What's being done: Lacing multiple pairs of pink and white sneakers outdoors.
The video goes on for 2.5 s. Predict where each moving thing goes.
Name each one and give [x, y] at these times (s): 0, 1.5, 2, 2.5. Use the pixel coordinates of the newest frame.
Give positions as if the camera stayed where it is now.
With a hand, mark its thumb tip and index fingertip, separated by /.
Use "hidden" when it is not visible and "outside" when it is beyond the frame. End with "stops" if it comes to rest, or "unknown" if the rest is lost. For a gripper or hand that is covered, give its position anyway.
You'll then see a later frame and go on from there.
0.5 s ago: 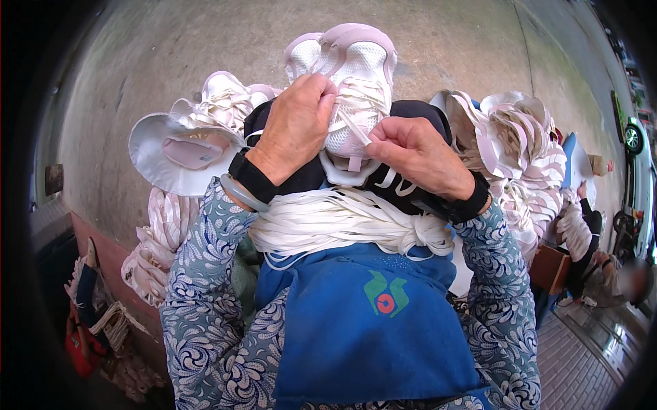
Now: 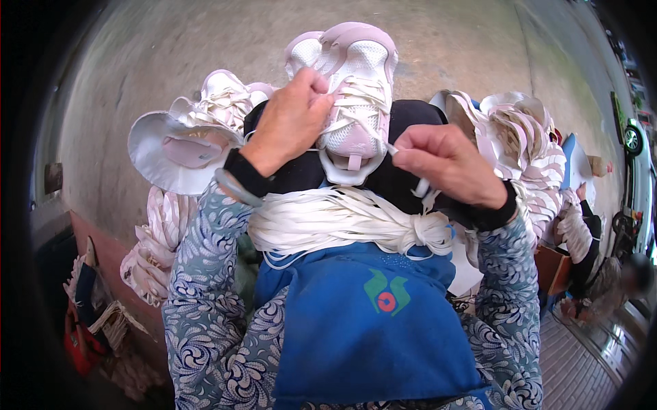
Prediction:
left hand: [330, 97]/[320, 101] [328, 137]/[321, 125] [305, 130]/[294, 130] [318, 120]/[311, 100]
right hand: [399, 157]/[400, 168] [387, 106]/[389, 103] [381, 108]/[381, 120] [372, 119]/[373, 113]

